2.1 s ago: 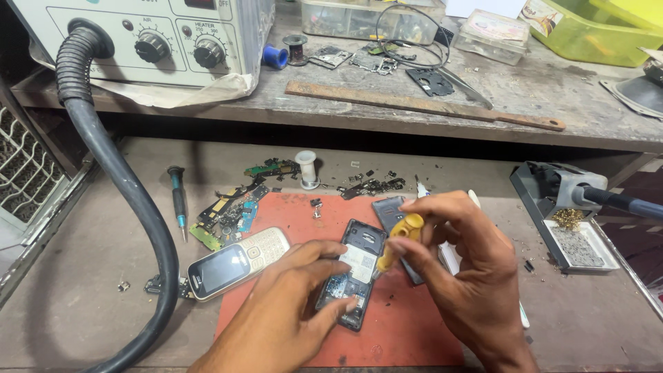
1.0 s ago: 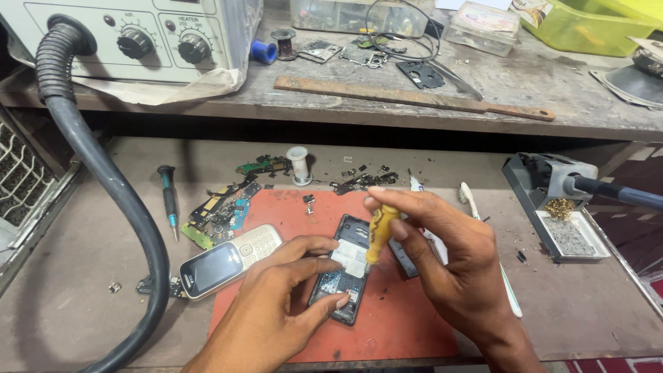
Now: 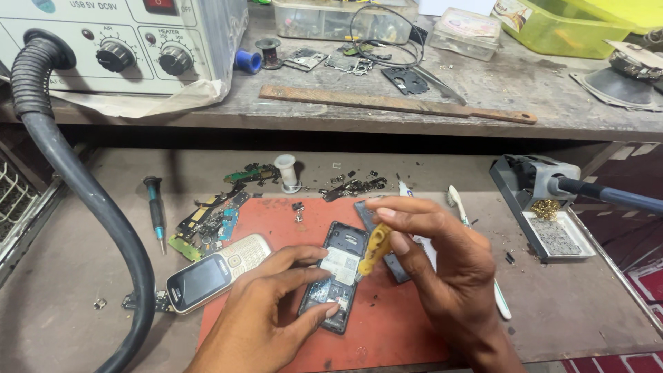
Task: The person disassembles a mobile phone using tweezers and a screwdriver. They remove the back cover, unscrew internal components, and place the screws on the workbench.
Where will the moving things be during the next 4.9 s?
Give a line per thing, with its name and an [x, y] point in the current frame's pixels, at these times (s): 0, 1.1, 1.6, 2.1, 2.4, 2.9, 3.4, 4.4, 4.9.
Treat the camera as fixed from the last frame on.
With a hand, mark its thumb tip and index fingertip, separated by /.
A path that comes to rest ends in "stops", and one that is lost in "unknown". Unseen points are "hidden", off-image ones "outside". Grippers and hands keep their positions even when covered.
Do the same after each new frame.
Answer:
yellow-handled screwdriver: [375, 248] [377, 251] [379, 259] [384, 249] [391, 246] [388, 252] [390, 252] [467, 208] [454, 219]
left hand: [330, 312]/[327, 276] [332, 319]/[328, 277] [340, 316]/[333, 267] [344, 317]/[335, 271] [343, 318]/[335, 273] [339, 318]/[332, 276] stops
right hand: [391, 245]/[388, 225] [378, 261]/[381, 228] [376, 274]/[382, 235] [389, 271]/[380, 222] [379, 264]/[385, 212] [389, 277]/[373, 223] [393, 269]/[377, 212] [456, 212]/[486, 167] [445, 222]/[470, 186]

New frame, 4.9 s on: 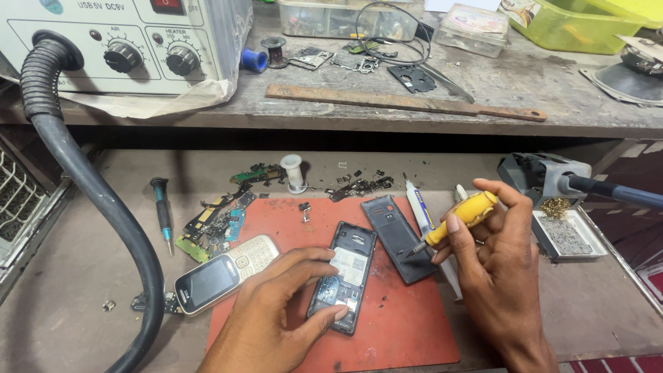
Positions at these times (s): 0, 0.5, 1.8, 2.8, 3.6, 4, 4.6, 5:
yellow-handled screwdriver: [462, 217] [456, 216] [468, 212] [473, 212] [471, 213] [452, 213] [447, 216] [449, 218]
black phone with open back: [344, 277] [343, 276] hidden [342, 290] stops
left hand: [341, 317]/[332, 276] [341, 316]/[332, 276] [395, 258]/[396, 240] [397, 255]/[401, 244] [382, 228]/[386, 224] [355, 226]/[370, 229] [350, 230]/[365, 234] [349, 231]/[362, 234]
right hand: [453, 220]/[478, 183] [448, 220]/[472, 186] [465, 211]/[490, 181] [470, 211]/[496, 182] [478, 211]/[493, 184] [461, 214]/[474, 186] [454, 220]/[474, 188] [452, 223]/[478, 191]

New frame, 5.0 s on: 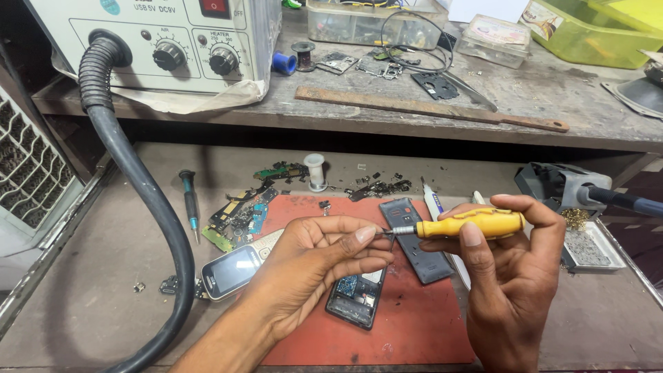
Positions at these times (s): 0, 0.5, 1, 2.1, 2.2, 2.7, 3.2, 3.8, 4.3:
yellow-handled screwdriver: [466, 225] [460, 231] [456, 225] [406, 236] [406, 236] [403, 238] [379, 234] [360, 235] [366, 229]
black phone with open back: [357, 291] [357, 291] [357, 291] [360, 275] stops
left hand: [365, 232]/[378, 236] [362, 232]/[375, 236] [338, 249]/[344, 227] [351, 303]/[347, 250] [350, 302]/[345, 250] [351, 302]/[347, 248] [353, 302]/[348, 248] [348, 299]/[344, 243] [349, 298]/[343, 233]
right hand: [469, 230]/[497, 199] [449, 238]/[486, 205] [441, 234]/[481, 195] [396, 246]/[420, 203] [395, 246]/[419, 203] [391, 251]/[413, 205] [383, 246]/[384, 195] [361, 237]/[353, 193] [356, 240]/[351, 192]

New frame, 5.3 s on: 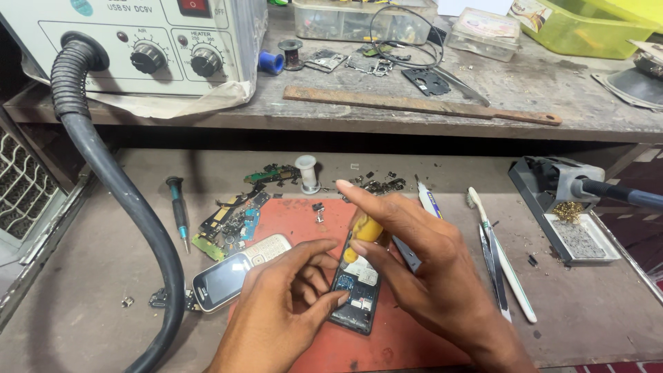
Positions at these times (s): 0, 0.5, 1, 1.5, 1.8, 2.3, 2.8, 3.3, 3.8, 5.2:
yellow-handled screwdriver: [364, 232] [356, 233] [349, 228] [349, 229] [350, 229] [347, 226] [343, 220] [354, 222] [442, 206] [493, 224]
black phone with open back: [358, 278] [357, 282] [357, 277] [356, 278] [356, 276] [355, 277] [358, 276] [355, 279] [356, 276] [358, 305]
left hand: [346, 299]/[334, 241] [343, 299]/[335, 247] [369, 325]/[327, 225] [369, 323]/[316, 219] [367, 326]/[314, 221] [367, 322]/[315, 214] [363, 319]/[318, 215] [364, 323]/[331, 224] [354, 308]/[336, 237] [397, 238]/[391, 238]
right hand: [356, 247]/[351, 180] [331, 248]/[333, 193] [342, 240]/[337, 191] [346, 247]/[340, 193] [358, 229]/[339, 187] [346, 231]/[341, 196] [351, 230]/[338, 189] [338, 227]/[364, 210] [441, 207]/[459, 179] [507, 221]/[514, 198]

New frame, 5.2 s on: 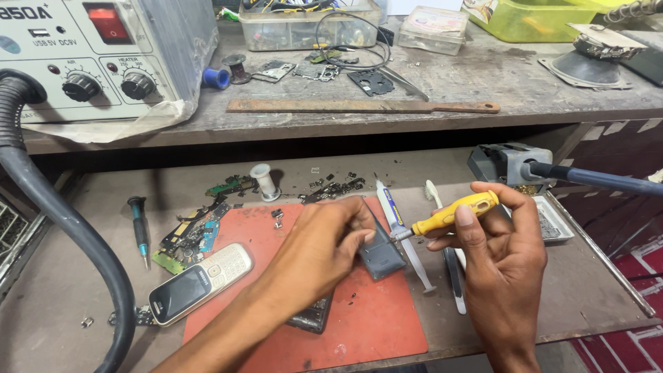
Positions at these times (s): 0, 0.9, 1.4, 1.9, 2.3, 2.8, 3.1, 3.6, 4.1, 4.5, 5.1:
yellow-handled screwdriver: [454, 213] [451, 214] [447, 214] [439, 218] [425, 225] [407, 270] [401, 275] [400, 275] [392, 277] [377, 276] [359, 266]
black phone with open back: [313, 314] [313, 314] [313, 314] [313, 314] [313, 314] [311, 275] [309, 269] [308, 267] [305, 267] [306, 268] [297, 262]
left hand: [367, 237]/[363, 237] [350, 244]/[373, 235] [349, 241]/[369, 232] [341, 240]/[358, 225] [320, 276]/[332, 263] [323, 341]/[331, 309] [326, 331]/[332, 298] [332, 328]/[337, 295] [333, 328]/[336, 294] [333, 329]/[336, 293] [355, 317]/[355, 281]
right hand: [465, 210]/[473, 186] [472, 213]/[479, 181] [466, 215]/[478, 181] [409, 233]/[464, 186] [401, 243]/[446, 182] [386, 289]/[423, 218] [381, 294]/[411, 227] [380, 296]/[409, 230] [374, 297]/[396, 234] [367, 297]/[379, 227] [352, 275]/[356, 233]

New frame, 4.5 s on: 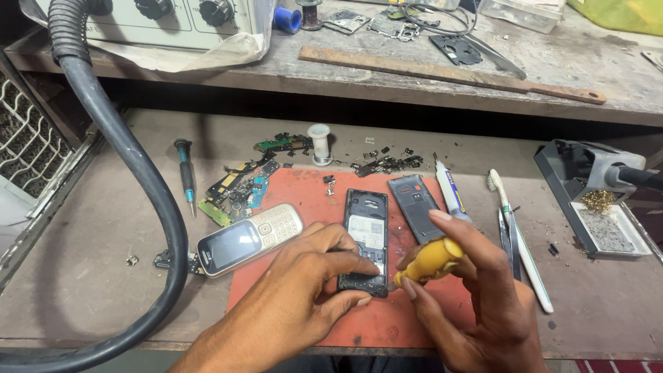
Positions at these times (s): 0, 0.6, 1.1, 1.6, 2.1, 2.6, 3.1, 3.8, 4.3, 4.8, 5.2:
yellow-handled screwdriver: [428, 262] [415, 249] [417, 252] [408, 249] [403, 252] [405, 252] [402, 252] [405, 248] [403, 252] [400, 251] [409, 252]
black phone with open back: [366, 242] [366, 235] [365, 231] [363, 230] [362, 230] [362, 230] [362, 234] stops
left hand: [369, 307]/[376, 272] [400, 300]/[403, 263] [395, 293]/[404, 265] [388, 291]/[393, 272] [381, 291]/[390, 269] [382, 291]/[396, 266] [364, 292]/[393, 266] [363, 293]/[391, 264] [363, 293]/[391, 268] [360, 293]/[388, 272] [362, 295]/[394, 270]
right hand: [410, 281]/[441, 212] [404, 257]/[419, 214] [422, 251]/[427, 215] [432, 251]/[424, 220] [427, 253]/[416, 221] [428, 251]/[426, 225] [422, 254]/[414, 221] [402, 259]/[403, 211] [423, 247]/[417, 222] [412, 245]/[400, 216] [404, 265]/[410, 221]

